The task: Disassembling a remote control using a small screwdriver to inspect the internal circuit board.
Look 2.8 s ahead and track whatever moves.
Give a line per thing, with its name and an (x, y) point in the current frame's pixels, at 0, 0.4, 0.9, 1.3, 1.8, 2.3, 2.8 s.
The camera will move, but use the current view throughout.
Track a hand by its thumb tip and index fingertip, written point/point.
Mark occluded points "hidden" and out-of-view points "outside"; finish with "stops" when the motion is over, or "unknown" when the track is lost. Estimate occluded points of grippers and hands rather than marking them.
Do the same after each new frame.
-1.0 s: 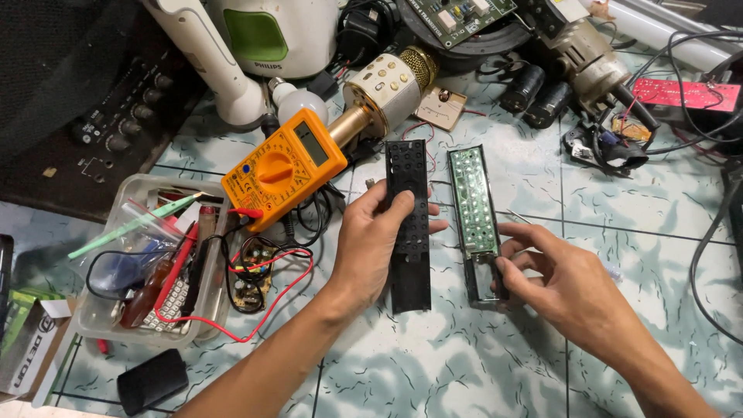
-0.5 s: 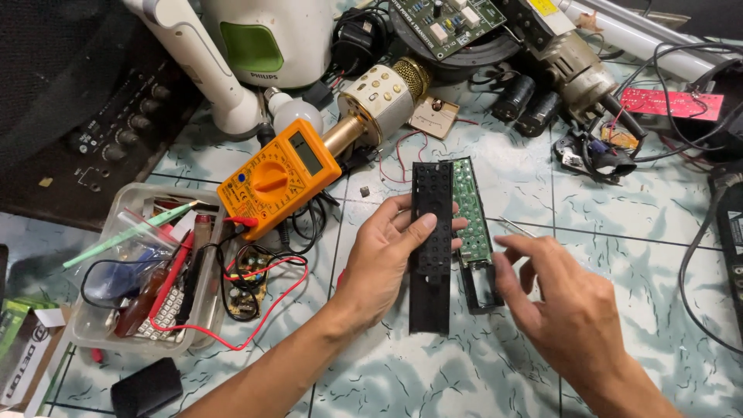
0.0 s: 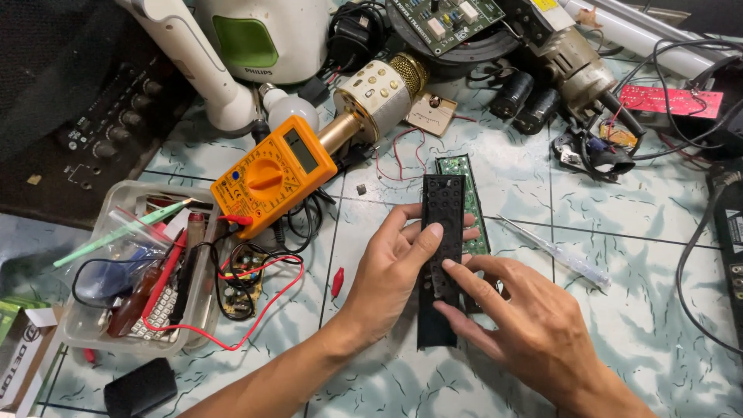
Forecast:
black remote front cover with rubber keypad: (440, 261) (440, 266) (440, 267) (440, 272) (466, 313) (459, 336) (463, 341)
left hand: (438, 225)/(444, 216) (426, 219)/(440, 220) (434, 220)/(448, 216) (439, 218)/(453, 214) (480, 268)/(483, 262) (474, 261)/(478, 250) (478, 274)/(481, 259)
right hand: (438, 306)/(451, 265) (486, 276)/(481, 263) (461, 295)/(465, 271) (431, 329)/(440, 295) (515, 264)/(519, 247) (493, 278)/(499, 270) (497, 273)/(496, 265)

